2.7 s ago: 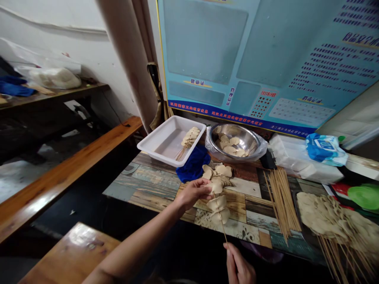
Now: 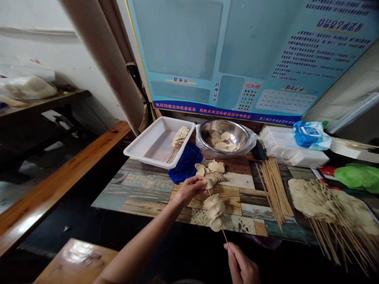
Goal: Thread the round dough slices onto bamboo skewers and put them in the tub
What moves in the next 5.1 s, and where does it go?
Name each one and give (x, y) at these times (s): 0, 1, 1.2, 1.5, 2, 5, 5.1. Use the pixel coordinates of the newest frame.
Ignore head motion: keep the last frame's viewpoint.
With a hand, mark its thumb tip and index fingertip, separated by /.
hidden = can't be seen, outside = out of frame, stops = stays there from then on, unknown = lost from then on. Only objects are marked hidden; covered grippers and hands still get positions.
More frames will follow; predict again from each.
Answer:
bamboo skewer with dough slices: (216, 211) (216, 212) (216, 212) (217, 212) (216, 209) (173, 141) (173, 141)
left hand: (207, 183)/(205, 181) (208, 184)/(208, 184) (207, 185)/(207, 184) (208, 187)/(208, 186) (209, 189)/(209, 182) (163, 145)/(163, 144) unknown

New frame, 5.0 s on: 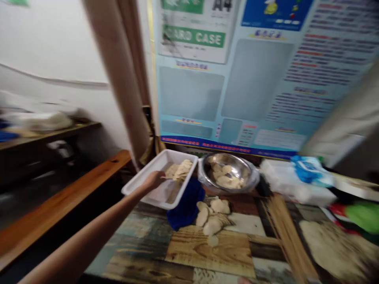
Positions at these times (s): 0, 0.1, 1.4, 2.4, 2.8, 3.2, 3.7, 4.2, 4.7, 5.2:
bamboo skewer: hidden hidden hidden (215, 256) (218, 259) (219, 257) (223, 260) (228, 261) (217, 259) (219, 260)
round dough slice: hidden hidden (198, 214) (207, 223) (212, 225) (215, 229) (221, 247) (228, 264) (217, 267) (220, 267)
round dough slice: hidden hidden hidden hidden hidden hidden hidden (200, 218) (208, 222) (212, 226)

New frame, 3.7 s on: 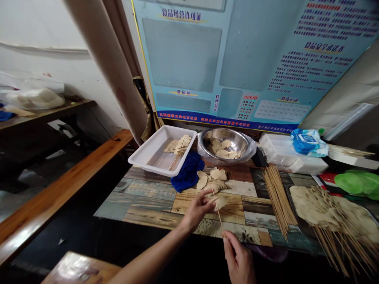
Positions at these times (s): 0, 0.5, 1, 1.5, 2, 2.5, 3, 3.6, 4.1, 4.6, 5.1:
round dough slice: (217, 203) (223, 215) (214, 216) (216, 216) (217, 216) (218, 214) (224, 217) (224, 217) (223, 217) (215, 218) (216, 218)
round dough slice: hidden (200, 183) (207, 185) (210, 187) (213, 191) (215, 203) (221, 207) (221, 207) (220, 207) (212, 208) (214, 208)
round dough slice: hidden hidden hidden hidden hidden hidden hidden (200, 187) (201, 185) (207, 188) (212, 189)
left hand: (217, 204)/(215, 192) (202, 184)/(204, 184) (203, 182)/(204, 182) (209, 187)/(207, 186) (212, 192)/(209, 189) (215, 205)/(214, 204) (200, 186)/(202, 183) (202, 192)/(204, 187) (199, 183)/(198, 185) (205, 184)/(204, 185) (209, 189)/(210, 187)
right hand: (227, 240)/(219, 235) (232, 244)/(226, 237) (225, 243)/(218, 239) (227, 244)/(220, 238) (227, 244)/(220, 237) (228, 240)/(220, 233) (233, 247)/(226, 238) (232, 247)/(227, 238) (231, 248)/(225, 239) (227, 247)/(220, 240) (226, 245)/(220, 239)

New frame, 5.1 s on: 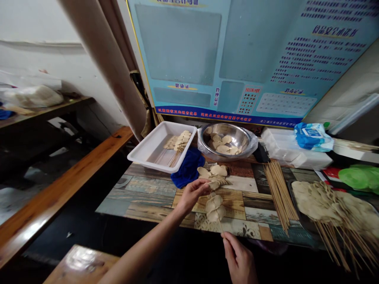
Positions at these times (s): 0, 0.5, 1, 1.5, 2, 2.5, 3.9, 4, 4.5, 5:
bamboo skewer: (216, 208) (217, 208) (218, 207) (216, 208) (222, 205) (223, 206) (212, 208) stops
round dough slice: (217, 214) (218, 212) (219, 209) (217, 213) (225, 215) (226, 217) (215, 218) stops
round dough slice: (214, 204) (215, 202) (216, 199) (215, 202) (222, 205) (223, 207) (212, 208) stops
round dough slice: (213, 185) (212, 186) (214, 189) (210, 192) (220, 195) (221, 197) (210, 198) stops
round dough slice: hidden hidden hidden hidden hidden (198, 178) (202, 183) (204, 183) (209, 185) (209, 186)
left hand: (209, 185)/(210, 183) (210, 186)/(209, 185) (212, 191)/(211, 187) (214, 196)/(214, 197) (208, 187)/(209, 184) (199, 178)/(202, 179) (202, 182)/(201, 182) (202, 182)/(202, 182) (206, 187)/(206, 184) (207, 189)/(206, 186)

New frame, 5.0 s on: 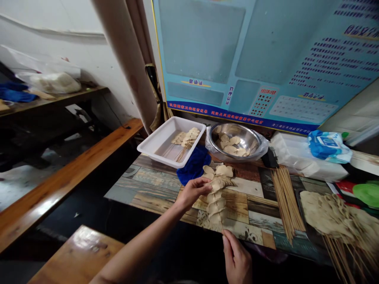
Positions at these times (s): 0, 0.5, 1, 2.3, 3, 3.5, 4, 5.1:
bamboo skewer: (217, 207) (215, 207) (216, 209) (187, 147) (182, 142) (179, 139) stops
bamboo skewer: hidden hidden hidden hidden hidden hidden (275, 188) (215, 212)
round dough slice: (208, 170) (208, 170) (208, 170) (208, 170) (208, 170) (208, 170) (209, 168) (212, 181)
left hand: (213, 188)/(212, 185) (212, 190)/(212, 190) (215, 194)/(215, 194) (187, 146)/(188, 143) unknown
right hand: (227, 240)/(220, 232) (225, 240)/(218, 231) (225, 239)/(217, 233) (222, 226)/(218, 221) unknown

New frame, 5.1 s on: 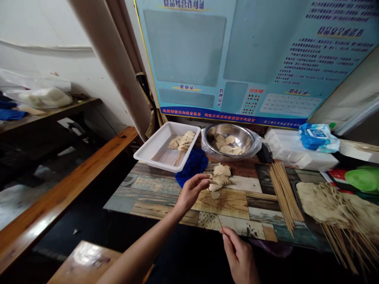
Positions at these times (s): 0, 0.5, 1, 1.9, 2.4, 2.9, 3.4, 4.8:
bamboo skewer: (215, 211) (220, 212) (219, 211) (226, 209) (216, 208) (217, 209) (218, 210) (227, 213)
round dough slice: (210, 181) (212, 183) (214, 186) (226, 204) (217, 205) (217, 206) (219, 207) (226, 209)
round dough slice: hidden hidden hidden (203, 175) (208, 181) (211, 181) (213, 183) (222, 199)
right hand: (226, 236)/(218, 230) (229, 241)/(222, 232) (228, 241)/(221, 232) (234, 239)/(228, 231) (226, 239)/(219, 232) (227, 239)/(220, 232) (229, 240)/(221, 232) (236, 243)/(230, 235)

